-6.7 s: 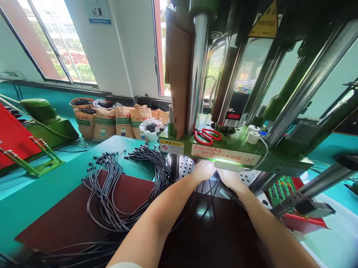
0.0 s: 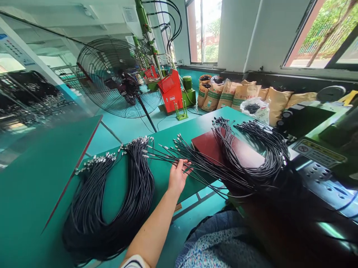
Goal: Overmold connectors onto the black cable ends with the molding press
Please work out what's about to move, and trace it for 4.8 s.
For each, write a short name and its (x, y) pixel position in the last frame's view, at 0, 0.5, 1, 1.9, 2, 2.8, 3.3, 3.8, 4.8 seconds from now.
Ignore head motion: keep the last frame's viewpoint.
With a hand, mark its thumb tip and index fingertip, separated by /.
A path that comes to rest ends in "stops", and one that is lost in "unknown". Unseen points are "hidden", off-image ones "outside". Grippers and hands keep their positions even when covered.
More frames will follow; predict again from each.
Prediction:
bunch of black cables with metal plugs: hidden hidden (208, 167) (217, 154) (218, 155) (191, 150) (188, 151) (192, 160) outside
few black cables with metal plugs: (180, 165) (190, 174) (187, 168) (164, 165) (164, 165) (164, 165) (164, 165) (164, 165) hidden
left hand: (182, 160)/(183, 162) (190, 167)/(190, 168) (191, 165)/(190, 166) (190, 173)/(198, 180) (184, 149)/(196, 150) (191, 126)/(190, 128) (183, 128)/(183, 129) (186, 132)/(184, 134) outside

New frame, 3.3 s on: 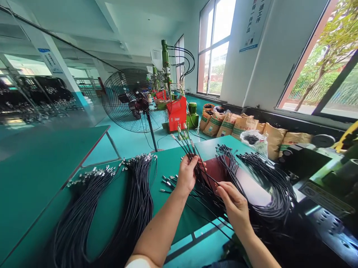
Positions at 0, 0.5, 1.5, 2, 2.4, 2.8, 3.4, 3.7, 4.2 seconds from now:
bunch of black cables with metal plugs: (200, 179) (205, 189) outside hidden hidden outside outside outside outside
left hand: (198, 155)/(196, 156) (199, 158)/(196, 160) outside unknown
right hand: (216, 189)/(213, 187) (258, 181)/(255, 178) outside unknown

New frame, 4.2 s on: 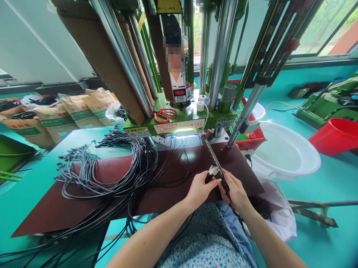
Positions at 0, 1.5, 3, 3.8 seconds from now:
bunch of black cables with metal plugs: (201, 190) (196, 189) (190, 196) (193, 195)
metal connector holder bar: (217, 164) (210, 163) (210, 164) (205, 165)
left hand: (219, 180)/(215, 183) (212, 176)/(212, 183) (197, 162)/(195, 167) (204, 168)/(200, 177)
right hand: (224, 174)/(216, 167) (219, 176)/(215, 167) (220, 176)/(215, 168) (218, 178)/(212, 170)

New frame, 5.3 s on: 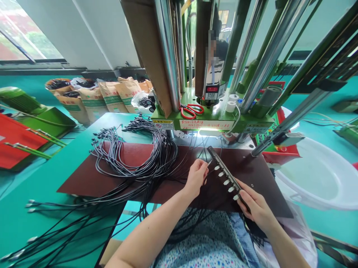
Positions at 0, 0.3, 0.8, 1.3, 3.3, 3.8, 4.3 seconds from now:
bunch of black cables: (199, 147) (199, 147) (199, 147) (199, 147) (201, 138) (204, 138) (212, 155)
bunch of black cables with metal plugs: (206, 197) (206, 199) (204, 199) hidden (211, 191) stops
metal connector holder bar: (227, 173) (224, 173) (223, 175) hidden (237, 179) stops
left hand: (210, 161)/(206, 168) (211, 163)/(209, 169) (210, 162)/(207, 168) (217, 146)/(214, 143) (205, 144)/(197, 147) (205, 139)/(200, 146) (216, 150)/(225, 152)

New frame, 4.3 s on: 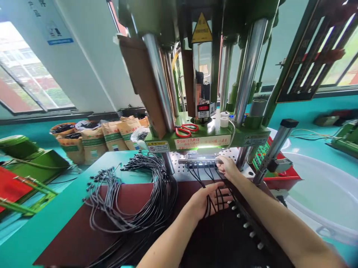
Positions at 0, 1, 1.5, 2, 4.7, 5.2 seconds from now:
bunch of black cables: (211, 192) (76, 218) (106, 216) (99, 228) hidden hidden
bunch of black cables with metal plugs: (224, 234) (224, 234) (224, 234) (214, 264) (210, 184) (210, 182)
metal connector holder bar: (202, 162) (220, 173) (231, 180) stops
metal connector holder bar: (251, 226) (251, 226) (251, 226) (243, 220) hidden hidden
left hand: (215, 185)/(224, 185) (71, 188)/(83, 199) (99, 194)/(83, 200) outside (193, 160)/(195, 159) (199, 158)/(198, 156)

